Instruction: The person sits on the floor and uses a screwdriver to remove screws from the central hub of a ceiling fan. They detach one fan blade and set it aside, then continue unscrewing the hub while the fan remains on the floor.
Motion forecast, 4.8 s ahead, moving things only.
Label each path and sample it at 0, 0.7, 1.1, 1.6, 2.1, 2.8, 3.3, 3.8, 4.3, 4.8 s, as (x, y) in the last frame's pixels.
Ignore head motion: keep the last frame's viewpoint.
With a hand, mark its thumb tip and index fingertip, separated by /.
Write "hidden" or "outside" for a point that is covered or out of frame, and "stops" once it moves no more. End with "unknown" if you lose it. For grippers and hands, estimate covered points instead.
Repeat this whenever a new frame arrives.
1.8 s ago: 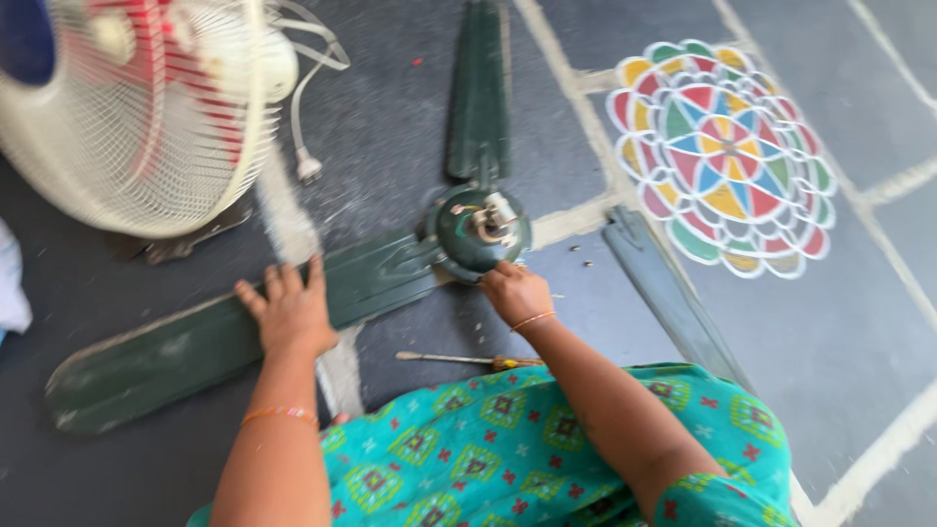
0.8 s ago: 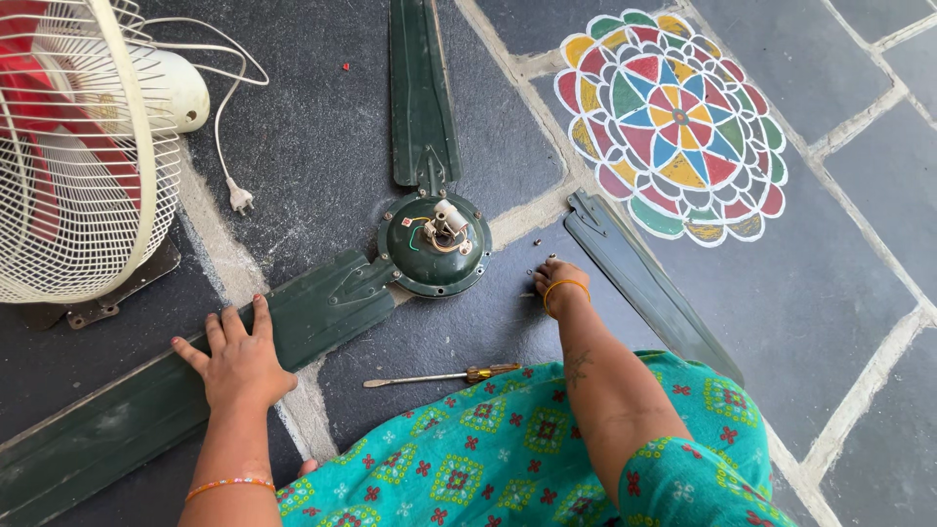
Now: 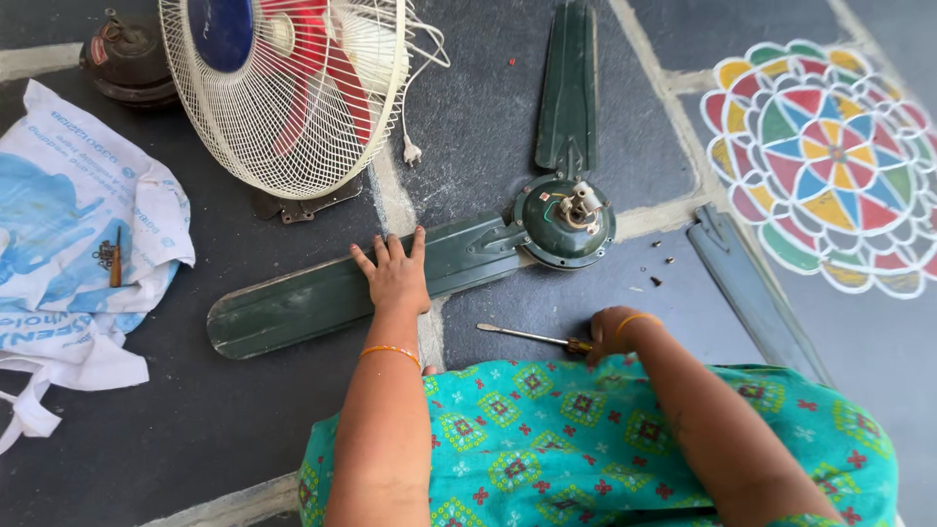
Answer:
yellow-handled screwdriver: (545, 340) (574, 296) (582, 220) (567, 215) (558, 210) (560, 208) (561, 207) (570, 204) (564, 217) (545, 206)
left hand: (415, 300)/(418, 226) (420, 299)/(419, 223) (424, 276)/(423, 220) (424, 268)/(423, 217) (426, 285)/(422, 216) (428, 286)/(424, 218) (428, 290)/(424, 219) (427, 279)/(426, 219) (427, 286)/(425, 220) (428, 288)/(424, 220)
right hand: (592, 363)/(604, 350) (611, 302)/(628, 282) (610, 213)/(630, 192) (586, 202)/(601, 190) (576, 195)/(594, 183) (582, 189)/(597, 178) (581, 187)/(597, 179) (594, 197)/(636, 184) (594, 210)/(615, 193) (571, 195)/(584, 182)

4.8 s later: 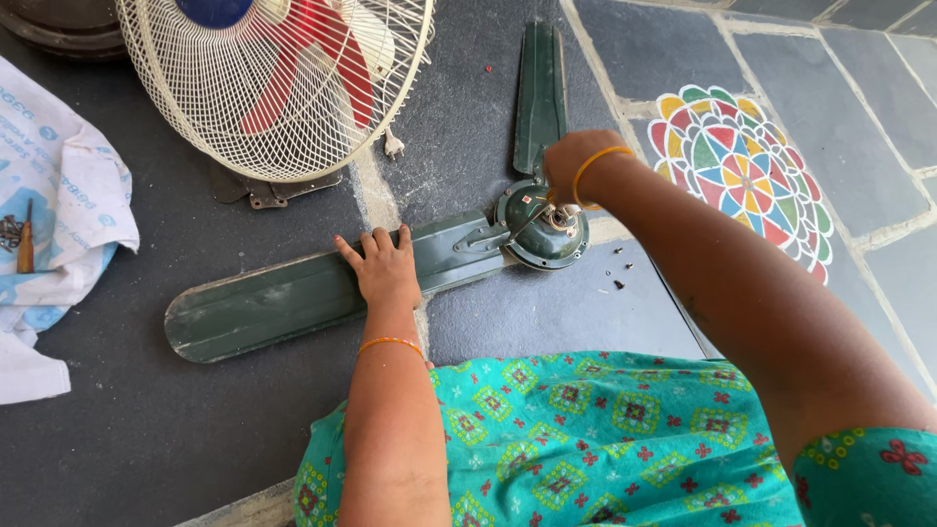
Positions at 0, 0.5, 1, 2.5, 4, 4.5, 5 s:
right hand: (558, 204)/(568, 193) (558, 197)/(569, 188) (563, 199)/(571, 190) (556, 208)/(576, 195) (545, 221)/(581, 208) (552, 211)/(576, 212) (564, 202)/(565, 194)

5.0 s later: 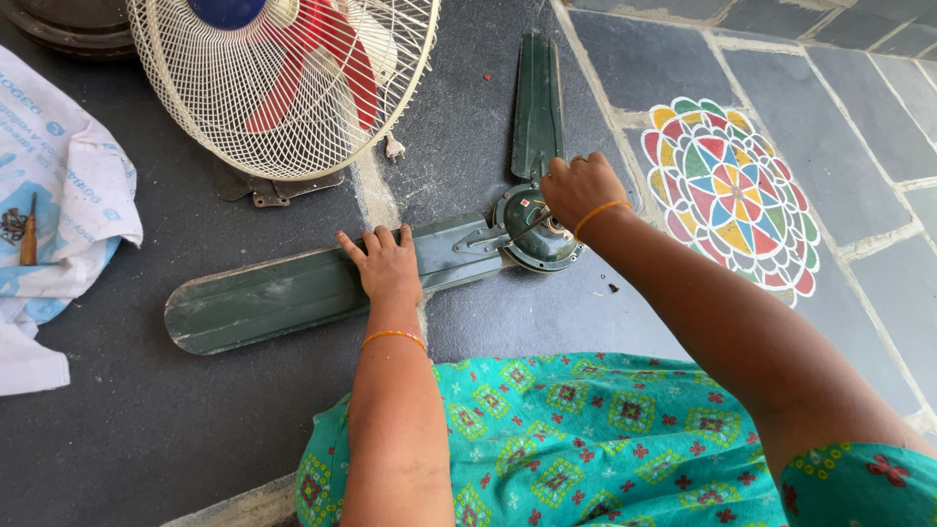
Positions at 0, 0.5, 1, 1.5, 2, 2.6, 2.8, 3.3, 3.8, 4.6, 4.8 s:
yellow-handled screwdriver: (542, 217) (551, 261) (497, 318) (502, 330) stops
small metal screw: (509, 243) (509, 243) (509, 243) (512, 239) (511, 238) (511, 240) (512, 239) (511, 240) (512, 240) (520, 238) (528, 243)
left hand: (405, 290)/(403, 225) (403, 294)/(402, 225) (398, 296)/(401, 231) (400, 303)/(401, 239) stops
right hand: (564, 201)/(565, 194) (559, 268)/(559, 261) (517, 299)/(521, 287) (507, 256)/(514, 247) (508, 257)/(507, 248) (507, 254)/(508, 249) (511, 257)/(506, 247) (509, 258)/(507, 248) (508, 254)/(509, 250) (511, 257)/(514, 254) (520, 257)/(523, 256)

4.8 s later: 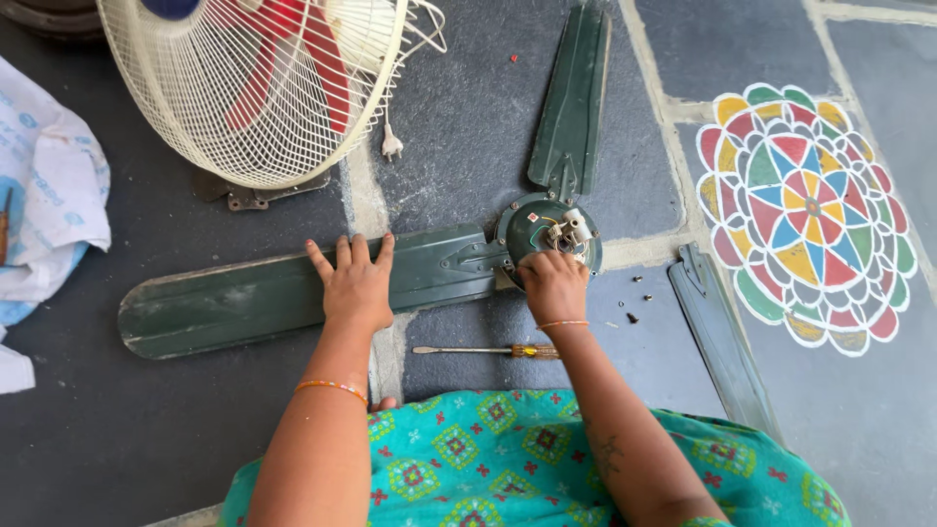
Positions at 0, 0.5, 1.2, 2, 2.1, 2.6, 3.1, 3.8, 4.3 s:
small metal screw: (521, 268) (503, 266) (513, 264) (514, 268) (514, 267) (509, 271) (640, 260) (622, 293) (617, 294)
right hand: (522, 269)/(526, 268) (507, 271)/(504, 265) (518, 263)/(522, 265) (519, 271)/(517, 265) (518, 273)/(519, 265) (516, 274)/(518, 268) (641, 263)/(642, 256) (621, 295)/(626, 293) (618, 299)/(624, 294)

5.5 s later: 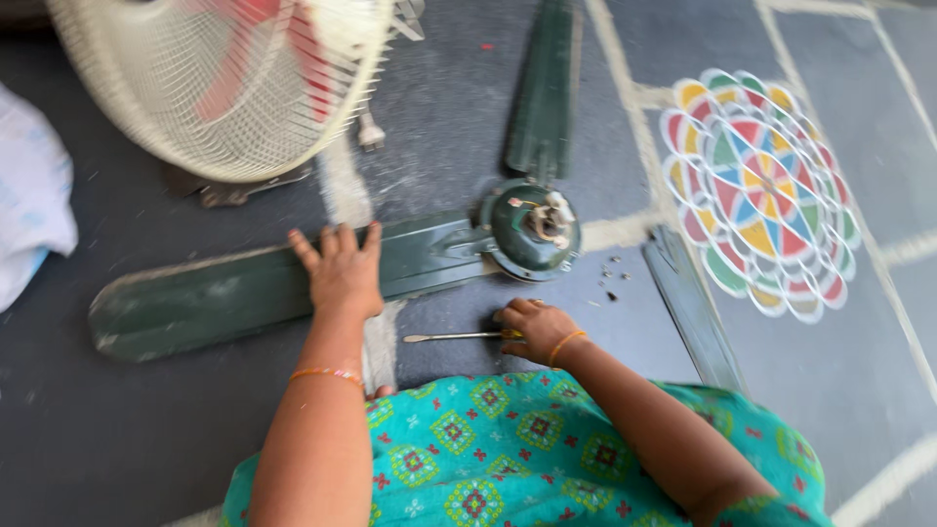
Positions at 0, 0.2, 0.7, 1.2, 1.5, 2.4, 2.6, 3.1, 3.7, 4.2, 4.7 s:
yellow-handled screwdriver: (474, 335) (480, 331) (555, 276) (533, 219) (517, 209) (514, 201) (514, 203) (516, 205) (514, 189) (505, 186) (502, 183)
right hand: (505, 352)/(498, 319) (514, 337)/(511, 318) (584, 285)/(586, 272) (565, 212)/(568, 202) (548, 203)/(554, 195) (554, 191)/(554, 185) (557, 191)/(555, 187) (535, 194)/(553, 186) (528, 173)/(534, 159) (523, 172)/(533, 154) (517, 161)/(517, 158)

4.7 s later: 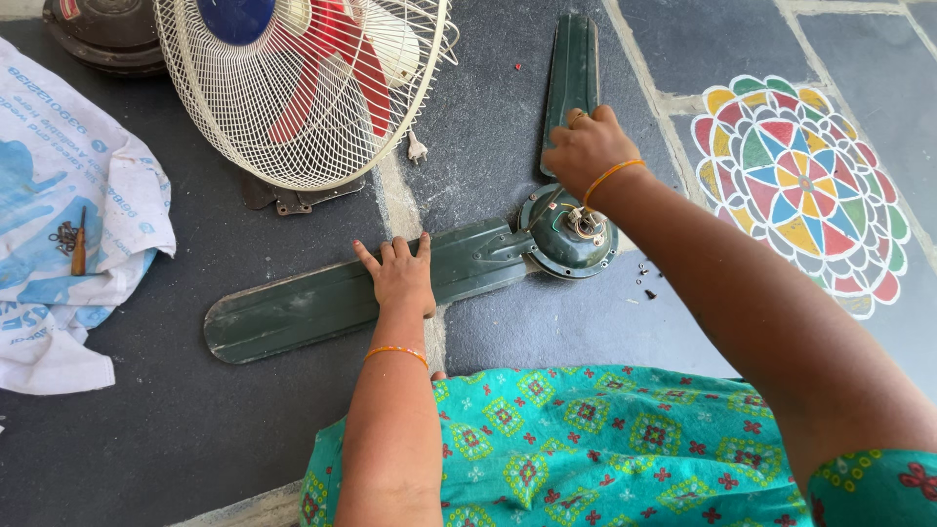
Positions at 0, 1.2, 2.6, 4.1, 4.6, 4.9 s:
yellow-handled screwdriver: (558, 192) (535, 334) (543, 339) stops
right hand: (566, 173)/(566, 170) (566, 343)/(562, 332) (537, 237)/(528, 237) (536, 232)/(529, 231) (529, 244)/(524, 239) (525, 235)/(530, 232)

